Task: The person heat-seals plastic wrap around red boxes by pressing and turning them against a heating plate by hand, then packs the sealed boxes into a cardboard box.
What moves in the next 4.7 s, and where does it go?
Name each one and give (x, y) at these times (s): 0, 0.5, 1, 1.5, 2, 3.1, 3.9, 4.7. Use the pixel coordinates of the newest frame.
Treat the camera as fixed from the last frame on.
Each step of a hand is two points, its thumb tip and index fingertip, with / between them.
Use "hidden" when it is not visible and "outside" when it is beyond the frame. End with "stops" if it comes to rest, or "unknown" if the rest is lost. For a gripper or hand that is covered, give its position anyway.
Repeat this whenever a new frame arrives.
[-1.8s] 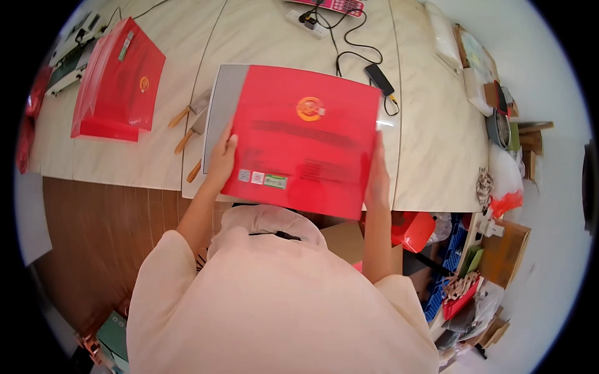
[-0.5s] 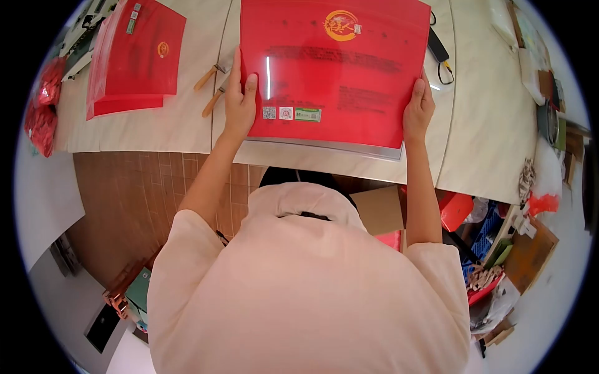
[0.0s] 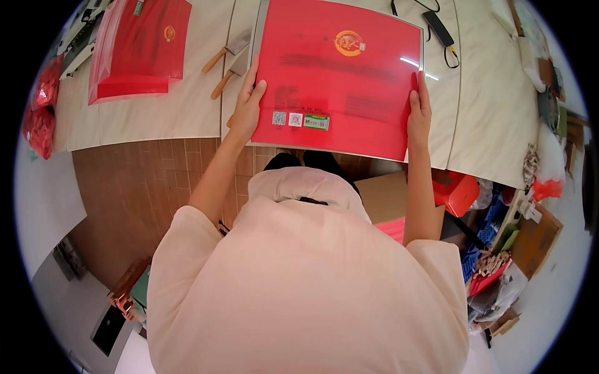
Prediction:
red plastic-wrapped gift box with gold emblem: (337, 79) (328, 122) (347, 48) (369, 54) (363, 128) (335, 143) (331, 143) (325, 93)
left hand: (265, 84)/(259, 61) (248, 127)/(249, 104) (272, 43)/(270, 30) (246, 30)/(268, 18) (228, 109)/(272, 92) (272, 159)/(269, 156) (273, 160)/(272, 158) (177, 44)/(239, 49)
right hand: (413, 88)/(414, 73) (411, 138)/(411, 120) (422, 71)/(423, 59) (473, 108)/(460, 86) (454, 204)/(447, 178) (295, 93)/(303, 62) (292, 92)/(298, 61) (357, 142)/(435, 82)

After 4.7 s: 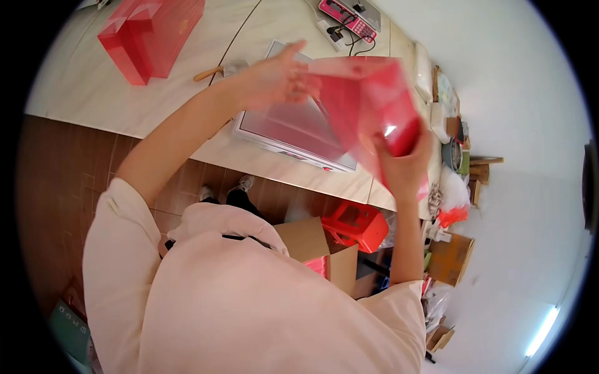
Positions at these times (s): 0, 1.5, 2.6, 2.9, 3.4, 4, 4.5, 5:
red plastic-wrapped gift box with gold emblem: (367, 112) (408, 264) (343, 312) (315, 311) (308, 305) (307, 301) (283, 287) (294, 290)
left hand: (302, 43)/(314, 71) (386, 215)/(380, 222) (340, 236)/(344, 229) (332, 194)/(352, 191) (330, 193)/(351, 187) (327, 191)/(351, 183) (326, 184)/(352, 178) (332, 206)/(349, 192)
right hand: (376, 138)/(417, 114) (400, 302)/(415, 303) (328, 319)/(330, 331) (298, 312)/(303, 322) (287, 304)/(290, 314) (286, 299)/(291, 307) (267, 282)/(273, 290) (280, 277)/(282, 285)

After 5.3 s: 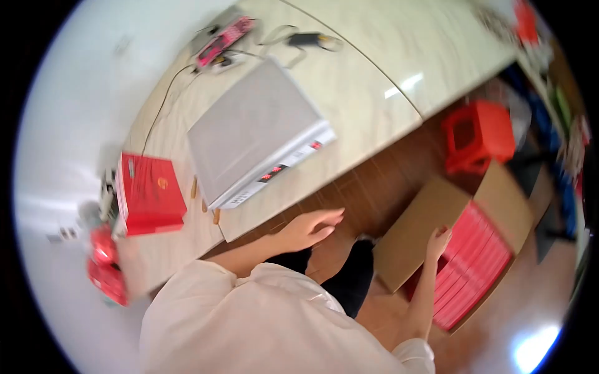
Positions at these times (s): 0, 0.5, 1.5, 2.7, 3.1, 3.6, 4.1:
red plastic-wrapped gift box with gold emblem: (153, 192) (153, 192) (135, 186) (220, 104) (151, 97) (151, 98) (130, 106)
left hand: (331, 230)/(341, 209) (123, 248)/(119, 245) (141, 237)/(138, 231) (175, 166)/(186, 158) (98, 146)/(106, 132) (110, 135)/(119, 122) unknown
right hand: (437, 230)/(445, 226) (133, 195)/(133, 180) (103, 186)/(98, 152) (234, 86)/(237, 72) (178, 24)/(194, 10) (192, 25)/(195, 23) unknown

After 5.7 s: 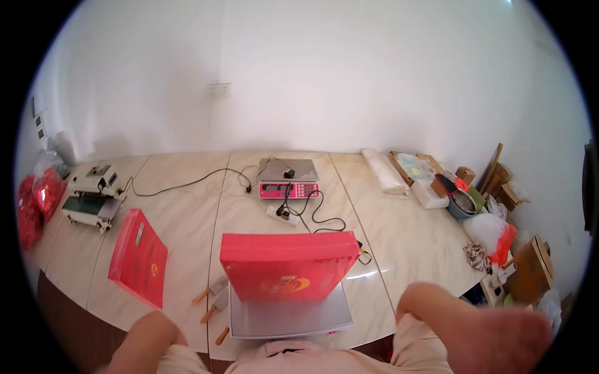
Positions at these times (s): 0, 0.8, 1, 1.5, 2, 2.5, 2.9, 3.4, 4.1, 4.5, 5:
red plastic-wrapped gift box with gold emblem: (288, 266) (317, 257) (312, 252) (272, 251) (244, 261) (298, 260) (257, 263) (231, 258) (289, 260) stops

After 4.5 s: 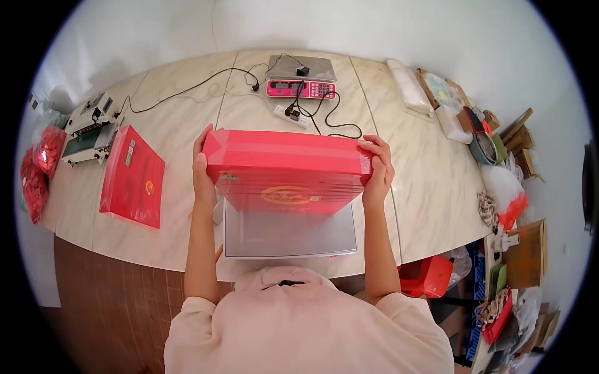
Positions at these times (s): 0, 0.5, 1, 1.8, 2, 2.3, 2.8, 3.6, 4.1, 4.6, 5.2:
red plastic-wrapped gift box with gold emblem: (287, 171) (289, 169) (289, 171) (290, 170) (288, 170) (289, 168) (289, 168) (288, 171) (279, 177) (240, 195) (291, 178)
left hand: (199, 151)/(211, 128) (200, 150)/(212, 127) (200, 153)/(212, 129) (198, 153)/(210, 128) (198, 153)/(211, 128) (198, 152)/(212, 127) (198, 153)/(215, 129) (194, 154)/(213, 134) (190, 172)/(208, 158) (190, 217)/(197, 209) (193, 196)/(207, 183)

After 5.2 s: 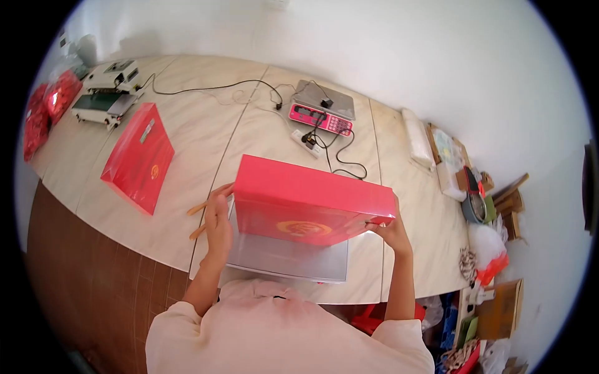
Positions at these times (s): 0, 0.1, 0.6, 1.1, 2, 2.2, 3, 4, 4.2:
red plastic-wrapped gift box with gold emblem: (309, 202) (312, 203) (318, 201) (336, 202) (256, 188) (267, 190) (312, 199) (252, 181) (287, 193)
left hand: (220, 195)/(234, 186) (220, 194)/(234, 186) (238, 169)/(243, 150) (258, 181)/(259, 158) (160, 186)/(173, 159) (170, 187)/(178, 159) (246, 190)/(250, 160) (159, 172)/(168, 174) (203, 170)/(206, 160)
right hand: (363, 227)/(381, 190) (363, 228)/(381, 192) (369, 224)/(390, 187) (406, 202)/(407, 184) (334, 196)/(332, 175) (348, 196)/(343, 176) (394, 212)/(392, 194) (327, 232)/(335, 201) (332, 242)/(338, 220)

